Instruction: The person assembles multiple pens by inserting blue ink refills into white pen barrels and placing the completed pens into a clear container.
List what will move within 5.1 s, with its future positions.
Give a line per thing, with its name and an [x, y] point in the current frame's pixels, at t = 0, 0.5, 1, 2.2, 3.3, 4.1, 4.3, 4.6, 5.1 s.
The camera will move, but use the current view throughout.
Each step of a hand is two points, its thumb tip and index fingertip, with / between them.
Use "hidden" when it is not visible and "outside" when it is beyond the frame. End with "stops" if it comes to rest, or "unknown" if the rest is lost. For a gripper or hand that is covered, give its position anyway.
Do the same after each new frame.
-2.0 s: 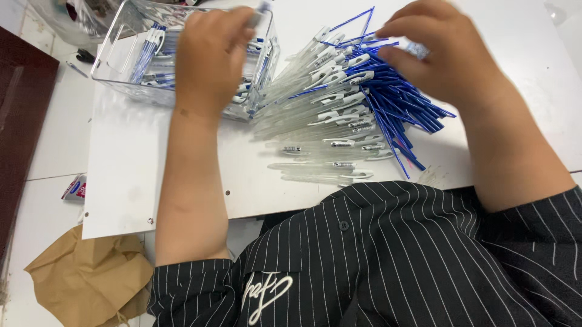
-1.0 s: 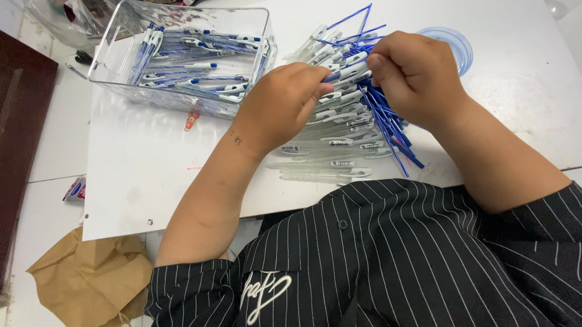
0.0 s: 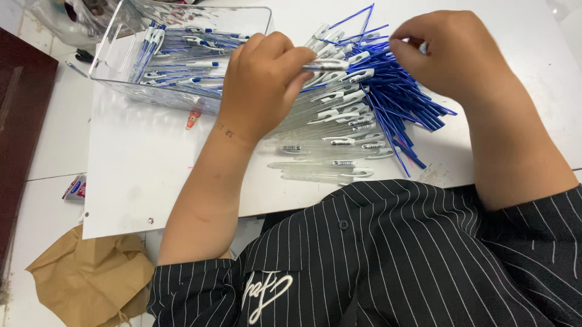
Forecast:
clear pen with white clip: [309, 65] [318, 66] [295, 58] [321, 68] [287, 67] [298, 81] [298, 81] hidden hidden
clear pen with white clip: hidden hidden hidden hidden hidden hidden hidden [223, 77] [260, 18]
thin blue ink refill: hidden [352, 75] [398, 32] hidden hidden hidden hidden hidden hidden
left hand: [307, 73]/[307, 64] [293, 48]/[311, 62] [299, 62]/[299, 51] [311, 52]/[326, 59] [303, 70]/[289, 58] [213, 83]/[220, 81] [224, 84]/[222, 82] [221, 76]/[219, 79] [241, 29]/[244, 26]
right hand: [395, 47]/[389, 46] [355, 81]/[361, 85] [442, 17]/[443, 18] [348, 81]/[340, 89] [445, 35]/[442, 31] [431, 43]/[435, 43] [424, 43]/[431, 43] [421, 38]/[429, 39] [384, 42]/[379, 32]

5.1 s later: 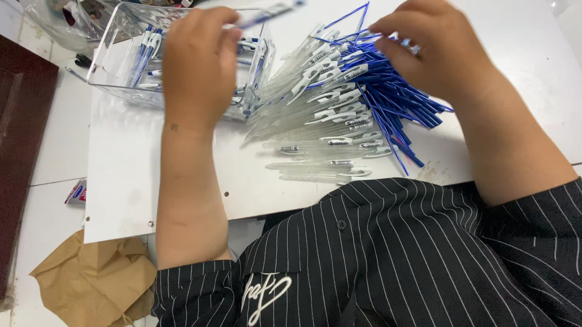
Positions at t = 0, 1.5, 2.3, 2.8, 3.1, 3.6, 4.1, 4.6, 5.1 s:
clear pen with white clip: [253, 19] [285, 34] [320, 62] [314, 57] [289, 40] [298, 44] [309, 57] [312, 67] [306, 73]
dark blue pen plunger: hidden [400, 12] hidden hidden [439, 95] stops
thin blue ink refill: hidden hidden hidden [364, 58] [383, 28] [378, 54] hidden hidden hidden
left hand: [234, 30]/[237, 28] [276, 42]/[278, 37] [309, 59]/[315, 59] [298, 54]/[308, 54] [279, 46]/[280, 41] [286, 53]/[287, 47] [298, 63]/[299, 59] [315, 83]/[314, 58] [302, 62]/[301, 66]
right hand: [379, 40]/[374, 30] [435, 7]/[448, 24] [367, 54]/[351, 59] [371, 58]/[363, 56] [424, 37]/[412, 43] [405, 55]/[402, 55] [390, 74]/[394, 67] [390, 56]/[388, 51] [408, 43]/[404, 44]

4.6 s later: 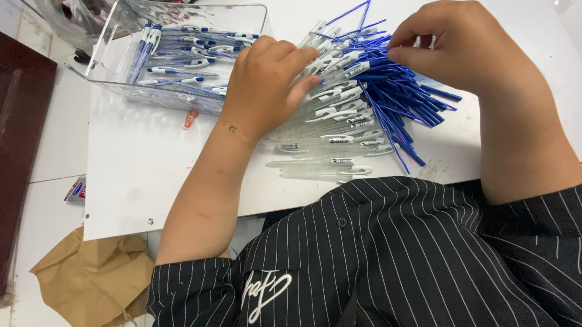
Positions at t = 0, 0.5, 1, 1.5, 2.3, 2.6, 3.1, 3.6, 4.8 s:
clear pen with white clip: [314, 65] [307, 71] [277, 102] [248, 132] [248, 132] [248, 132] [248, 132] hidden hidden
clear pen with white clip: hidden hidden hidden hidden hidden [238, 85] [247, 30] [318, 65] [300, 51]
left hand: [317, 81]/[316, 56] [303, 60]/[303, 64] [330, 78]/[331, 75] [251, 35]/[245, 34] [241, 89]/[237, 88] [240, 90]/[239, 87] [247, 35]/[243, 33] [307, 74]/[329, 50] [273, 70]/[301, 49]
right hand: [392, 54]/[390, 49] [410, 41]/[407, 42] [362, 77]/[363, 53] [432, 22]/[427, 23] [407, 40]/[411, 43] [412, 34]/[407, 38] [402, 17]/[402, 12] [364, 53]/[361, 46] [407, 32]/[414, 49]

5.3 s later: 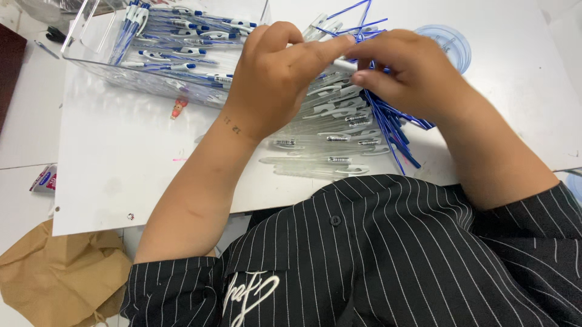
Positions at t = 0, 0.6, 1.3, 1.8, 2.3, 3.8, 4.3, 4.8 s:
clear pen with white clip: [331, 62] [320, 53] [320, 52] [327, 55] [322, 60] hidden hidden hidden
thin blue ink refill: hidden [357, 60] [415, 47] [437, 40] [428, 52] hidden hidden hidden
left hand: [303, 53]/[346, 41] [289, 45]/[325, 43] [285, 57]/[324, 45] [289, 64]/[325, 48] [289, 73]/[323, 56] [330, 116]/[337, 64] [283, 41]/[263, 18] [212, 43]/[200, 30]
right hand: [359, 71]/[346, 53] [365, 65]/[367, 63] [452, 52]/[451, 50] [479, 53]/[479, 48] [435, 78]/[431, 60] unknown

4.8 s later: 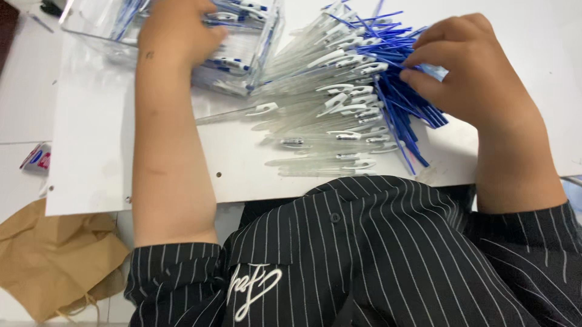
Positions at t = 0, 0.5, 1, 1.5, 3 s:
clear pen with white clip: hidden [226, 33] [220, 24] hidden [359, 67]
left hand: [223, 22]/[210, 7] [222, 55]/[224, 32] [220, 39]/[220, 38] unknown
right hand: [405, 76]/[407, 64] [413, 61]/[419, 57] [416, 51]/[426, 50] [413, 49]/[420, 34] [416, 53]/[410, 63]

